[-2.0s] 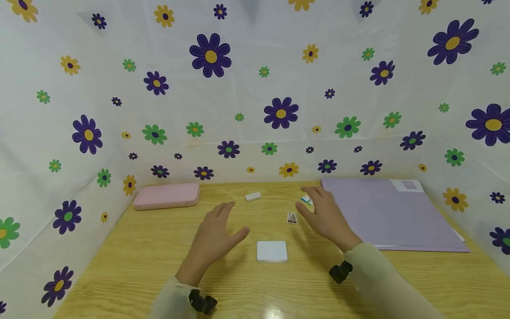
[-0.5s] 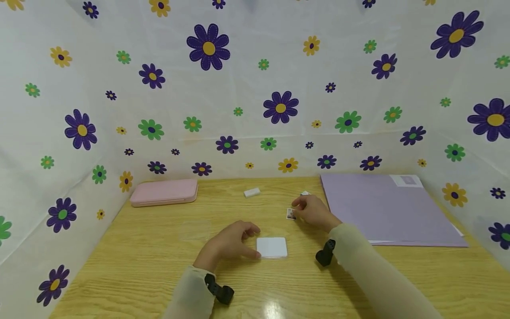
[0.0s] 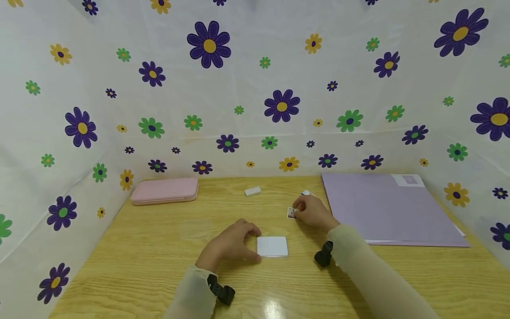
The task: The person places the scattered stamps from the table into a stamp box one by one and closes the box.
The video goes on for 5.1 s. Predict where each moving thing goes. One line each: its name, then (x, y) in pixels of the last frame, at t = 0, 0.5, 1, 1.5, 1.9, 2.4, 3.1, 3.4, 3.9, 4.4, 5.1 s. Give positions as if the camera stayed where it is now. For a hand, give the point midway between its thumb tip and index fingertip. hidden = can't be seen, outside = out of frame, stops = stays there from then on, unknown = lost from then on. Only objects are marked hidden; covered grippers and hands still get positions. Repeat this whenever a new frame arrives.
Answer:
small brown picture stamp: (292, 213) (293, 215) (289, 215) (284, 215) (277, 218) (267, 229) (262, 242) stops
right hand: (295, 210) (296, 210) (293, 207) (286, 208) (280, 212) (270, 222) (264, 234) stops

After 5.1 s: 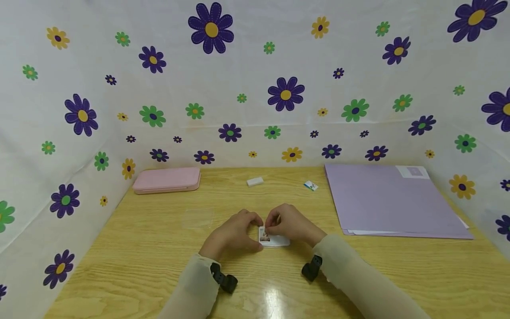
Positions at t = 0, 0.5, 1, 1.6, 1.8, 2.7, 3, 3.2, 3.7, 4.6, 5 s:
right hand: (267, 228) (268, 228) (269, 228) (272, 221) (276, 212) (309, 181) (311, 181) (312, 181) (312, 184) (309, 186) (307, 184)

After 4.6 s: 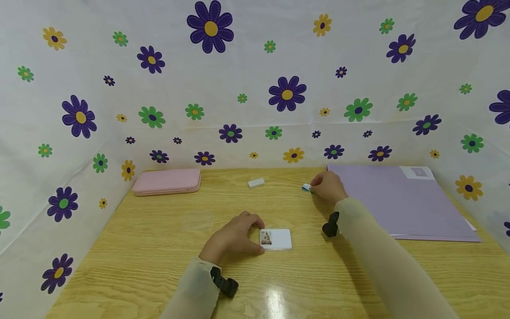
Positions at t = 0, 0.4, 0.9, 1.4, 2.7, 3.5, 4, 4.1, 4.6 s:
white stamp with blue-green stripe: (308, 188) (308, 189) (302, 189) (298, 196) (281, 235) stops
right hand: (311, 187) (309, 185) (304, 184) (299, 192) (283, 229) stops

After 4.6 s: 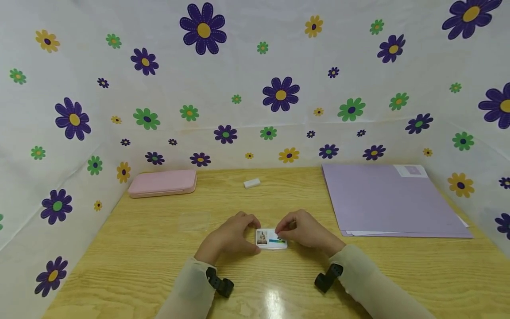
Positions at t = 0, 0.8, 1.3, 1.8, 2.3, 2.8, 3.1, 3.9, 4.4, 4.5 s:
left hand: (262, 237) (263, 234) (262, 228) (248, 220) (223, 214) (199, 214) (191, 214) (189, 215) (190, 220) (190, 221)
right hand: (278, 231) (280, 222) (277, 217) (266, 212) (247, 211) (225, 211) (216, 213) (207, 216) (206, 220) (206, 221)

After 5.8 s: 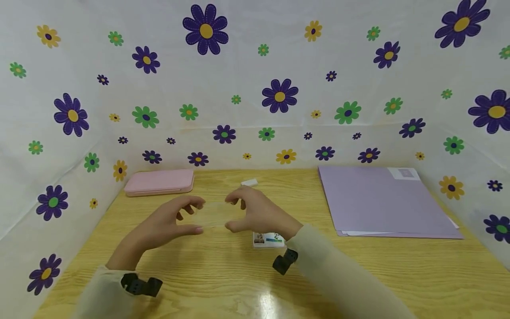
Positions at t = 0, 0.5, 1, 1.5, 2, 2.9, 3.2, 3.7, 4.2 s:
clear plastic box lid: (214, 214) (240, 213) (264, 211) (271, 215) (271, 227) (269, 236) stops
left hand: (207, 214) (231, 211) (254, 210) (261, 213) (262, 223) (261, 234) stops
right hand: (227, 213) (253, 212) (275, 211) (281, 214) (280, 225) (280, 234) stops

